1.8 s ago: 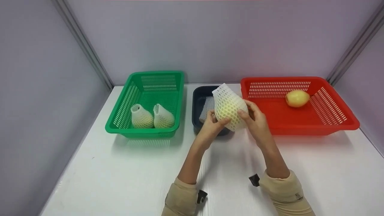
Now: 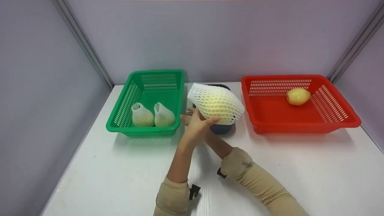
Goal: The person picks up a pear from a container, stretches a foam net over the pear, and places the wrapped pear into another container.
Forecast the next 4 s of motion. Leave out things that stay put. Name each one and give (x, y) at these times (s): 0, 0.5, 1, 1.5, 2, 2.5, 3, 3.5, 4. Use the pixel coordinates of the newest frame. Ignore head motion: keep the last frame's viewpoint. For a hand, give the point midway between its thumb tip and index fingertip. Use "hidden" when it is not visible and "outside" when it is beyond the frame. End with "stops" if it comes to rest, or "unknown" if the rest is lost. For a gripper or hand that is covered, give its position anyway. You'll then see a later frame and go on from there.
pear wrapped in white foam net: (217, 106) (215, 104) (185, 85) (157, 79) (160, 90) (165, 97) (166, 99) (165, 98) (168, 100)
left hand: (213, 107) (212, 103) (184, 85) (156, 79) (157, 92) (160, 99) (162, 100) (162, 97) (161, 88)

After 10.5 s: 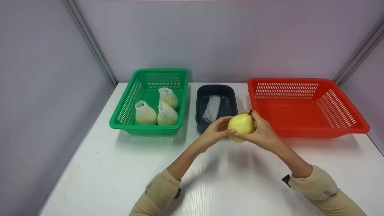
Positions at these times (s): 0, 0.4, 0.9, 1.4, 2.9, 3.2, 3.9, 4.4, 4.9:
yellow pear: (241, 127) (229, 138) (223, 149) (222, 151) (218, 154) stops
left hand: (234, 124) (225, 138) (221, 148) (222, 152) (205, 117) (196, 116) (198, 121) stops
right hand: (237, 124) (226, 139) (220, 149) (219, 153) (218, 149) (222, 133) (219, 107) (212, 117) (216, 114)

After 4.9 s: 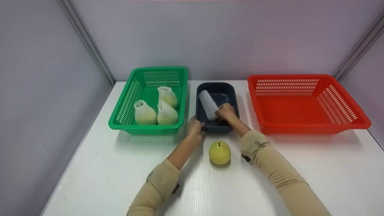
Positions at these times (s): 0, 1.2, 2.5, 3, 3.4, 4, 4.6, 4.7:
white foam net sleeve: (209, 105) (225, 97) (228, 102) (230, 108) (233, 109) (234, 109) (230, 116) (227, 118)
left hand: (199, 120) (199, 120) (220, 120) (220, 123) (218, 121) (218, 120) (220, 121) (221, 121)
right hand: (217, 112) (231, 110) (231, 116) (231, 118) (236, 112) (234, 114) (236, 116) (236, 116)

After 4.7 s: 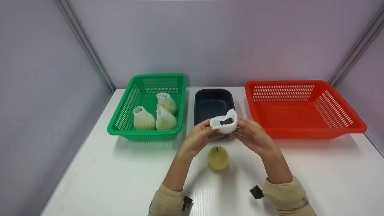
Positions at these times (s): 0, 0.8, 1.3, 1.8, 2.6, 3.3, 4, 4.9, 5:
white foam net sleeve: (224, 122) (226, 125) (225, 128) (220, 139) (217, 147) (217, 146) (218, 151) (219, 154) (221, 155)
left hand: (219, 125) (218, 125) (214, 128) (208, 140) (206, 148) (215, 150) (214, 159) stops
right hand: (233, 121) (235, 120) (232, 127) (228, 139) (229, 149) (222, 151) (222, 155) stops

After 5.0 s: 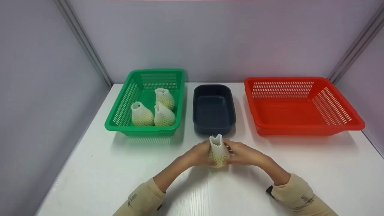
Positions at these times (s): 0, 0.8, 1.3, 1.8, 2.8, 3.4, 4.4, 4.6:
yellow pear: (219, 156) (218, 151) (227, 104) (226, 98) (243, 99) (245, 98) (235, 109) (232, 110)
white foam net sleeve: (219, 151) (218, 149) (226, 102) (226, 94) (244, 96) (245, 95) (234, 106) (231, 107)
left hand: (215, 154) (213, 152) (221, 109) (220, 100) (230, 107) stops
right hand: (221, 152) (221, 150) (234, 108) (239, 102) (246, 97) (250, 96) (245, 106) (244, 105)

